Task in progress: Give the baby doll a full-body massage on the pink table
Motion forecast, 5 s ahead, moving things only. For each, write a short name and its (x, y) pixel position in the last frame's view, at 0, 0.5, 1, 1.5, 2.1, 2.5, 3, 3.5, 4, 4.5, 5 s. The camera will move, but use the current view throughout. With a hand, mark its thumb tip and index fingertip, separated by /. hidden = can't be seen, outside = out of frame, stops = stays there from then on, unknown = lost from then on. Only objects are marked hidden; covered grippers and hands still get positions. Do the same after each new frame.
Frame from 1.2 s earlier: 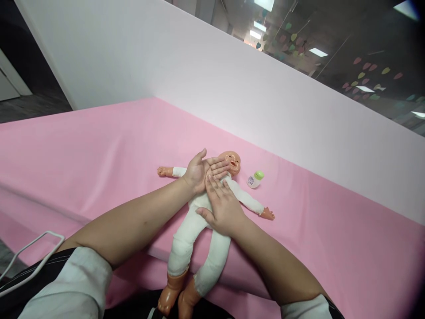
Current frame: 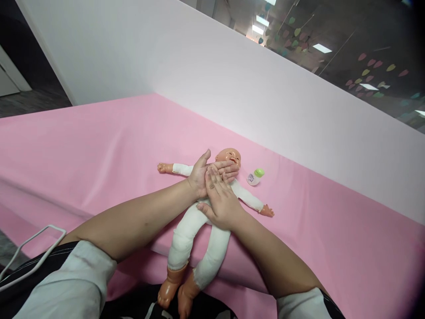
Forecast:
left hand: (211, 152)/(235, 161) (202, 145)/(224, 154) (208, 151)/(232, 162) (218, 169)/(219, 171) (217, 174)/(217, 172) (222, 211)/(233, 208) (222, 199)/(224, 177) (215, 182)/(212, 171) (215, 184)/(213, 171) (223, 198)/(229, 181) (224, 201)/(231, 184)
right hand: (194, 206)/(205, 171) (196, 207)/(201, 177) (198, 199)/(210, 169) (210, 213)/(204, 196) (223, 197)/(226, 178) (233, 190)/(231, 179) (232, 190)/(231, 179) (212, 231)/(203, 207) (214, 218)/(216, 186) (231, 191)/(233, 179) (236, 189)/(234, 181)

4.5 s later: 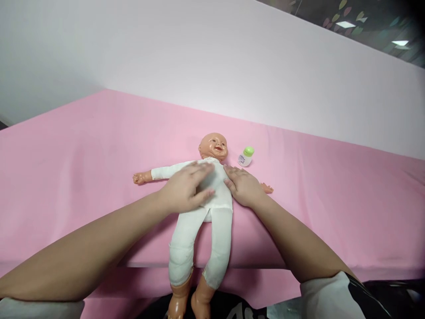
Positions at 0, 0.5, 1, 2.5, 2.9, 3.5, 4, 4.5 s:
left hand: (214, 193)/(218, 172) (216, 195)/(221, 174) (203, 171)/(204, 163) (215, 195)/(217, 170) (203, 176)/(203, 161) (206, 177)/(204, 162) (179, 175)/(183, 162) (163, 162)/(154, 159)
right hand: (223, 181)/(223, 167) (227, 177)/(225, 168) (214, 214)/(207, 188) (227, 175)/(224, 166) (209, 230)/(196, 197) (214, 198)/(217, 167) (235, 189)/(243, 172) (258, 187)/(260, 183)

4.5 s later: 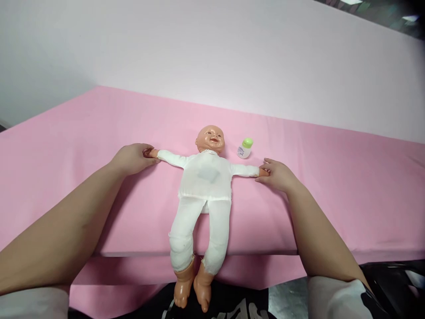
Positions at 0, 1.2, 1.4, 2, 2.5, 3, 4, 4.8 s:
left hand: (161, 156)/(152, 154) (157, 147)/(156, 147) (158, 144)/(155, 148) (159, 149)/(159, 145) (156, 147)/(155, 149) (160, 149)/(159, 146) (160, 151)/(163, 146) (161, 149)/(162, 151)
right hand: (257, 178)/(260, 174) (260, 165)/(261, 162) (259, 164)/(261, 164) (260, 162)/(260, 158) (257, 164)/(262, 167) (259, 164)/(258, 161) (256, 165)/(255, 161) (257, 162)/(259, 158)

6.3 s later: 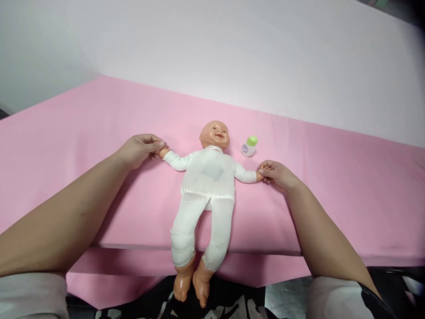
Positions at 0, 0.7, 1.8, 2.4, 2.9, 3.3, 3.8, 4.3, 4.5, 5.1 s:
left hand: (166, 145)/(163, 146) (164, 148)/(166, 143) (181, 156)/(176, 157) (193, 171)/(197, 161) unknown
right hand: (257, 171)/(260, 170) (261, 168)/(258, 165) (252, 166)/(251, 160) (240, 176)/(239, 165) (247, 167)/(251, 152) (258, 159)/(265, 152) (232, 180)/(230, 172) (260, 156)/(262, 152) (258, 158)/(259, 154) (238, 178)/(227, 167)

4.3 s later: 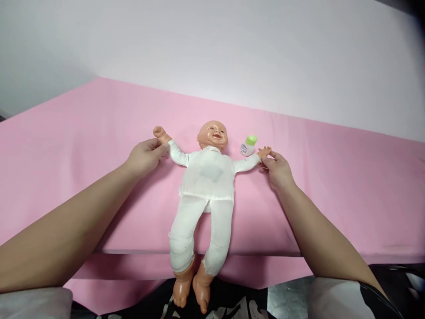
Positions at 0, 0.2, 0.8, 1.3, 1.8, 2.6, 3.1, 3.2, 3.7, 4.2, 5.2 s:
left hand: (169, 146)/(168, 151) (167, 145)/(167, 150) (190, 174)/(200, 163) (174, 151)/(175, 151) (179, 155)/(180, 152) (176, 146)/(176, 147) (191, 167)/(194, 156) (193, 169)/(198, 158) (182, 154)/(181, 150) (172, 146)/(172, 146) (170, 146)/(167, 148)
right hand: (259, 155)/(261, 151) (258, 158)/(258, 154) (237, 178)/(226, 168) (256, 161)/(265, 145) (253, 164)/(259, 146) (257, 161)/(257, 152) (247, 167)/(245, 151) (242, 172)/(237, 158) (251, 164)/(254, 148) (258, 160)/(265, 144) (258, 160)/(260, 152)

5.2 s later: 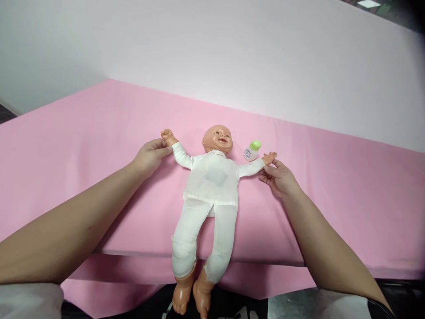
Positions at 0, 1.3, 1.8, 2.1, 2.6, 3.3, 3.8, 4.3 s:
left hand: (176, 148)/(172, 150) (181, 153)/(178, 145) (169, 149)/(158, 137) (174, 161)/(170, 141) (201, 226)/(224, 200) (201, 185)/(215, 175) (200, 239)/(221, 237) (205, 195)/(215, 174)
right hand: (262, 165)/(264, 158) (257, 167)/(259, 154) (260, 163)/(262, 161) (260, 163)/(263, 162) (260, 161)/(265, 160) (238, 177)/(233, 166) (262, 162)/(267, 160) (242, 173)/(240, 164)

